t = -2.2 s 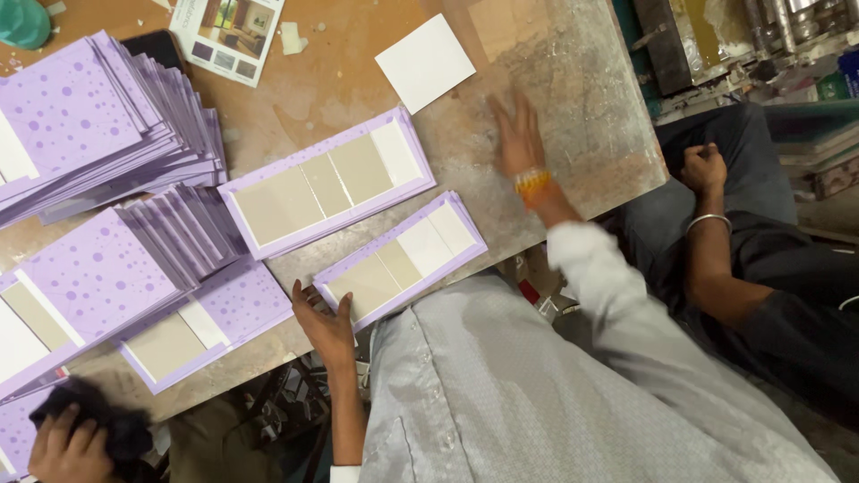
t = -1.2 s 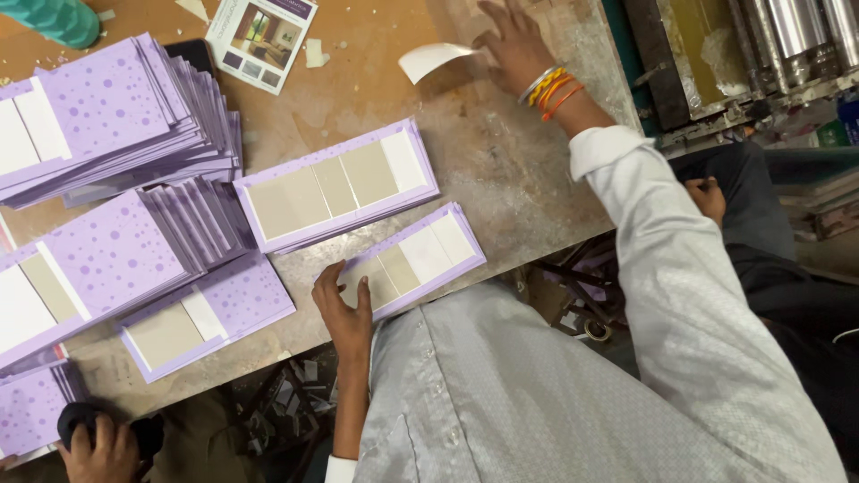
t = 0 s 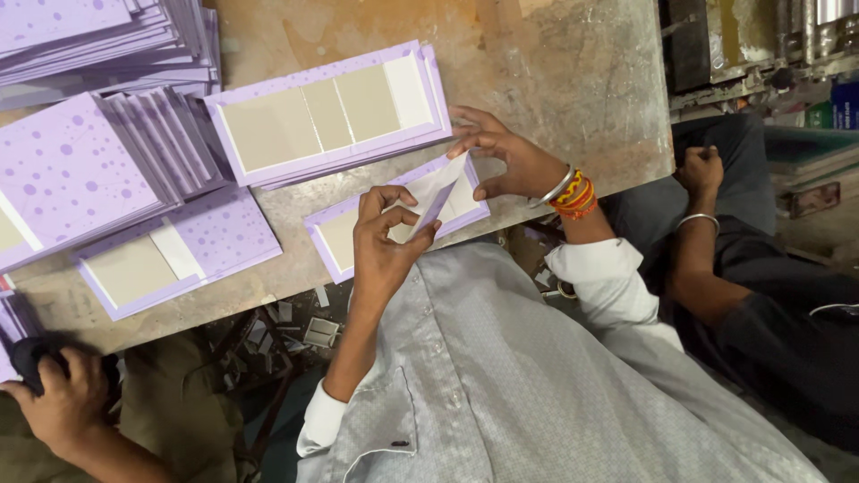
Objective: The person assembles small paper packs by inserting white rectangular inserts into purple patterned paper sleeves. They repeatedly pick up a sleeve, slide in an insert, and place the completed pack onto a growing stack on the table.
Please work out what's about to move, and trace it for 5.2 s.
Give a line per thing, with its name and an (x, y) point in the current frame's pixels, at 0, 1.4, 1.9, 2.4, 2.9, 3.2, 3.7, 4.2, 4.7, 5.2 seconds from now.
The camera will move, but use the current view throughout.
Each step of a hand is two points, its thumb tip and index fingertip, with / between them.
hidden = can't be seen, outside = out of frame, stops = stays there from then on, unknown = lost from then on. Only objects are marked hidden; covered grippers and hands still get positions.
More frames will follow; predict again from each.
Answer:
square paper insert, purple dotted with white back: (436, 193) (433, 190) (438, 186) (439, 185) (440, 184) (440, 183) (444, 185) (450, 185) (453, 185) (458, 180)
left hand: (436, 227)/(419, 228) (418, 217)/(401, 214) (419, 216)/(399, 213) (419, 216)/(400, 217) (419, 214)/(399, 215) (419, 214)/(401, 214) (420, 215)/(398, 210) (422, 215)/(399, 217) (423, 218)/(400, 224) (424, 220)/(400, 226)
right hand: (473, 202)/(451, 157) (459, 194)/(474, 184) (459, 194)/(473, 184) (459, 194)/(473, 183) (459, 194)/(473, 181) (460, 194)/(475, 182) (464, 196)/(492, 163) (450, 169)/(473, 139) stops

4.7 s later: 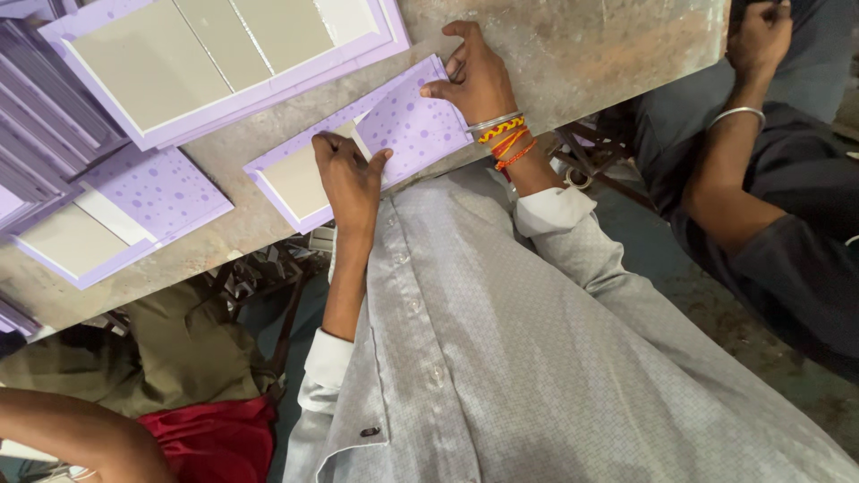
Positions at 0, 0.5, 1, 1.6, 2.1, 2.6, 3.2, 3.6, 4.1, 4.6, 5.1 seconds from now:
square paper insert, purple dotted with white back: (411, 122) (416, 116) (416, 119) (403, 134) (383, 167) (383, 167) (383, 167) hidden hidden hidden hidden
small stack of purple sleeves: (357, 145) (357, 145) (357, 145) (357, 145) (357, 145) (357, 145) (357, 145) (357, 145) (357, 145) (343, 161) (340, 153)
purple sleeve with gray panels: (225, 43) (225, 43) (225, 43) (225, 43) (225, 43) (232, 32) (321, 107) (362, 152) (354, 154) (343, 154) (341, 149)
left hand: (391, 157)/(362, 167) (392, 159)/(363, 170) (392, 160)/(361, 168) (389, 160)/(324, 150) (306, 171)/(281, 171) (169, 135)/(129, 151) (226, 199)/(185, 206) (296, 223)/(260, 227) (305, 211)/(266, 212) (301, 202)/(261, 206) (282, 178)/(241, 189)
right hand: (423, 94)/(449, 30) (423, 96)/(447, 35) (424, 94)/(454, 49) (463, 146)/(484, 104) (455, 70)/(476, 23) (368, 16)/outside (468, 104)/(491, 45) (459, 140)/(475, 96) (434, 117)/(453, 82) (422, 139)/(441, 90) (402, 108)/(449, 64)

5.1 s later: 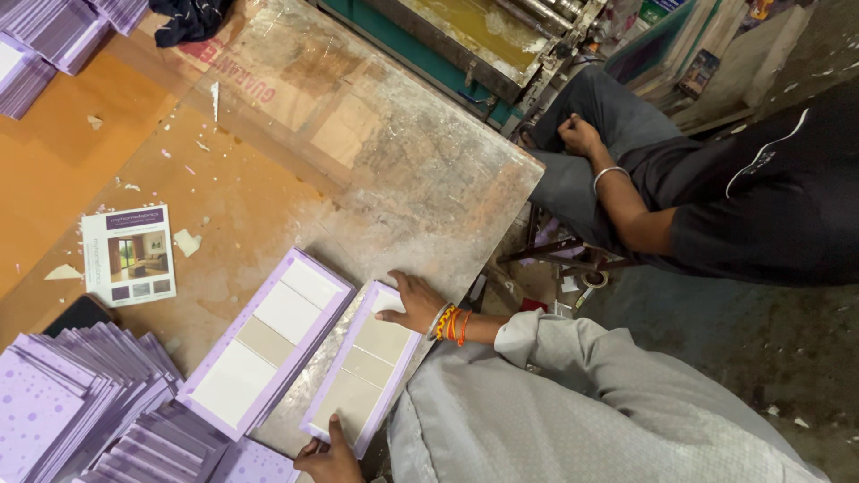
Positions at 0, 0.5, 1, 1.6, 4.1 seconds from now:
small stack of purple sleeves: (365, 370) (348, 384) (373, 380) (361, 380) (390, 361)
purple sleeve with gray panels: (362, 368) (359, 384) hidden hidden (388, 358)
left hand: (335, 416)/(312, 443) (319, 419)/(303, 446) (307, 421)/(297, 445) (319, 429)/(304, 446) unknown
right hand: (379, 318)/(393, 273) (386, 303)/(386, 276) (408, 309)/(391, 290) (399, 329)/(387, 295) (516, 191)/(531, 224)

